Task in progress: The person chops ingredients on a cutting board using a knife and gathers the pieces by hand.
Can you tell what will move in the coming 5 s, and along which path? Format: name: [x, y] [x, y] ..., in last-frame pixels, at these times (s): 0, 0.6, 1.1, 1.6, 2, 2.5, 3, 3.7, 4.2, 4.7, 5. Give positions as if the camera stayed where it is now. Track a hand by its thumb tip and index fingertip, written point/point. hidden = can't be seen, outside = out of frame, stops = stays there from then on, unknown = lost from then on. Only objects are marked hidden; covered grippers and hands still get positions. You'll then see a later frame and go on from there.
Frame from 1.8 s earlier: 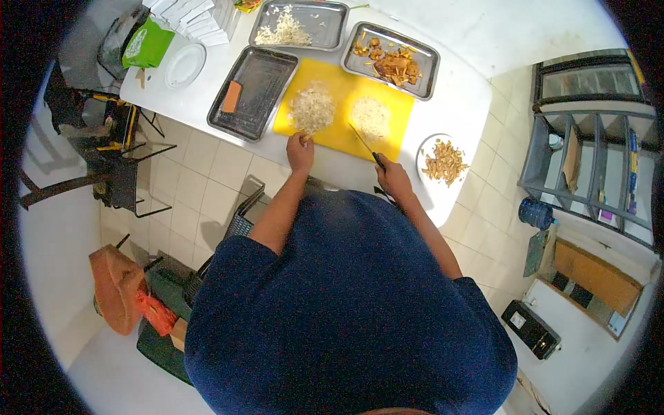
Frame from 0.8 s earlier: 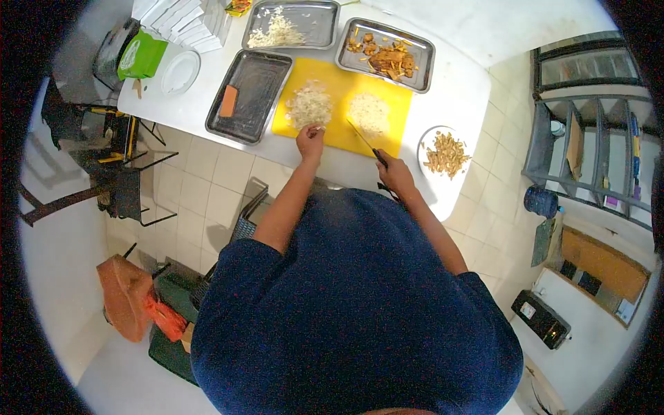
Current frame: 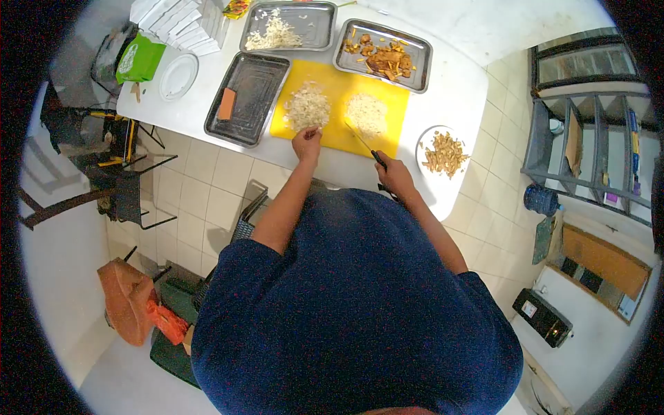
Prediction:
black-handled kitchen knife: [368, 147] [357, 154] [365, 150] [371, 151] [369, 149] [366, 149] [366, 149] [363, 146] [365, 147] [373, 153] [377, 155]
left hand: [319, 131]/[317, 127] [321, 132]/[316, 127] [330, 129]/[328, 128] [334, 139]/[330, 128] [343, 143]/[337, 124] [341, 147]/[338, 125] [343, 148]/[337, 124] [345, 150]/[337, 130] [337, 135]/[331, 123] [342, 122]/[343, 123] [344, 133]/[343, 132]
right hand: [378, 166]/[377, 154] [367, 170]/[364, 155] [374, 168]/[375, 154] [378, 168]/[381, 157] [376, 167]/[379, 154] [374, 166]/[375, 154] [374, 167]/[375, 153] [370, 163]/[370, 151] [374, 165]/[375, 153] [383, 174]/[384, 161] [387, 175]/[388, 160]

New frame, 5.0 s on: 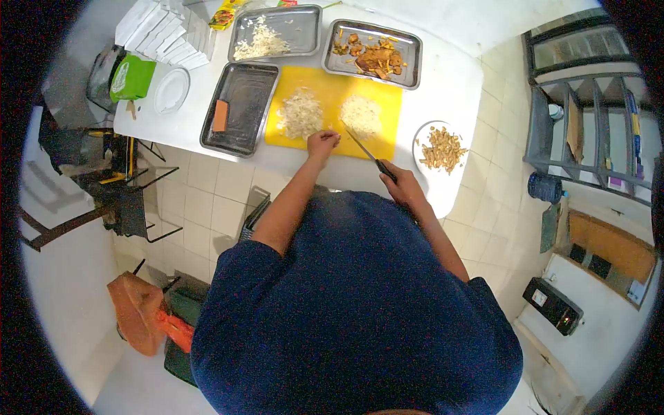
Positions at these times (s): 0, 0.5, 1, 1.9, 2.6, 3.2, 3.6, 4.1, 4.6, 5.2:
right hand: [382, 177]/[382, 161] [377, 179]/[377, 164] [376, 180]/[375, 164] [371, 176]/[368, 162] [373, 179]/[371, 163] [376, 172]/[376, 158] stops

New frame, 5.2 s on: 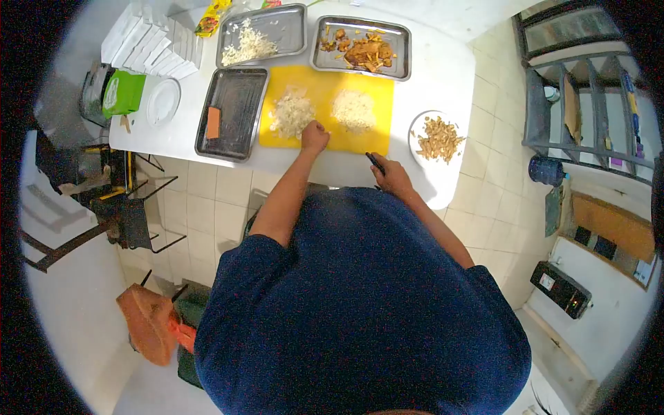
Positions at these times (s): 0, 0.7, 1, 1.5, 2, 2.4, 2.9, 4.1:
left hand: [326, 132]/[323, 131] [326, 133]/[323, 134] [329, 143]/[326, 139] [329, 153]/[326, 137] [332, 158]/[322, 136] [333, 161]/[324, 135] stops

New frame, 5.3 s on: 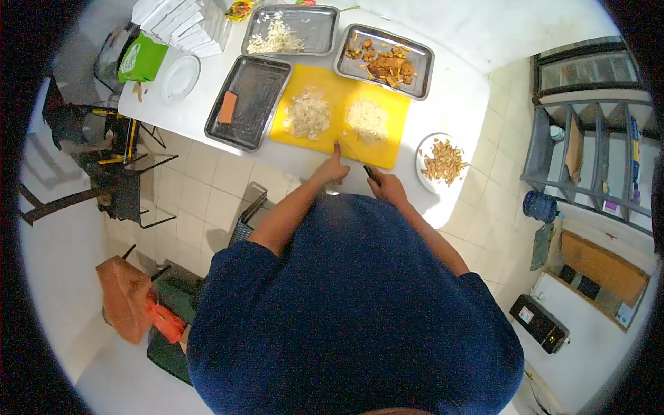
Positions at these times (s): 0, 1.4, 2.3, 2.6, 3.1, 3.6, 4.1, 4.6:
left hand: [347, 169]/[329, 141] [345, 165]/[337, 140] [338, 143]/[340, 143] [333, 149]/[334, 147] [324, 144]/[318, 146] [313, 140]/[306, 139] [315, 143]/[311, 134] [331, 140]/[328, 137]
right hand: [368, 182]/[368, 167] [367, 175]/[370, 164] [374, 174]/[377, 166] [375, 177]/[378, 168] [374, 174]/[382, 170] [379, 176]/[384, 175] [375, 175]/[379, 169] [375, 176]/[378, 171]

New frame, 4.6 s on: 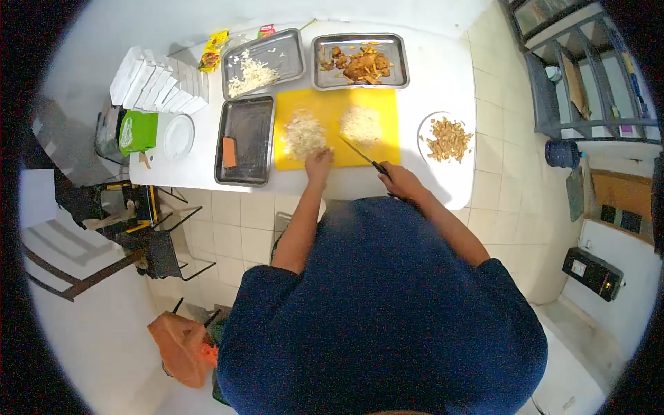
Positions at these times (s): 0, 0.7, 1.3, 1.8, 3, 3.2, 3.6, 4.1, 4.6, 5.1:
black-handled kitchen knife: [368, 160] [366, 159] [344, 139] [337, 141] [360, 160] [358, 157] [359, 163] [359, 162] [367, 157] [369, 162]
left hand: [331, 153]/[328, 151] [333, 150]/[330, 150] [331, 160]/[333, 158] [331, 165]/[334, 165] [337, 162]/[330, 146] [341, 165]/[337, 145] [343, 168]/[338, 145] [341, 167]/[339, 150] [334, 171]/[339, 152] [342, 169]/[337, 145]
right hand: [380, 176]/[383, 169] [374, 175]/[376, 169] [345, 162]/[353, 151] [336, 165]/[346, 154] [365, 177]/[372, 172] [363, 172]/[372, 169] [363, 176]/[371, 175] [363, 175]/[371, 175] [372, 172]/[378, 167] [376, 175]/[381, 172]

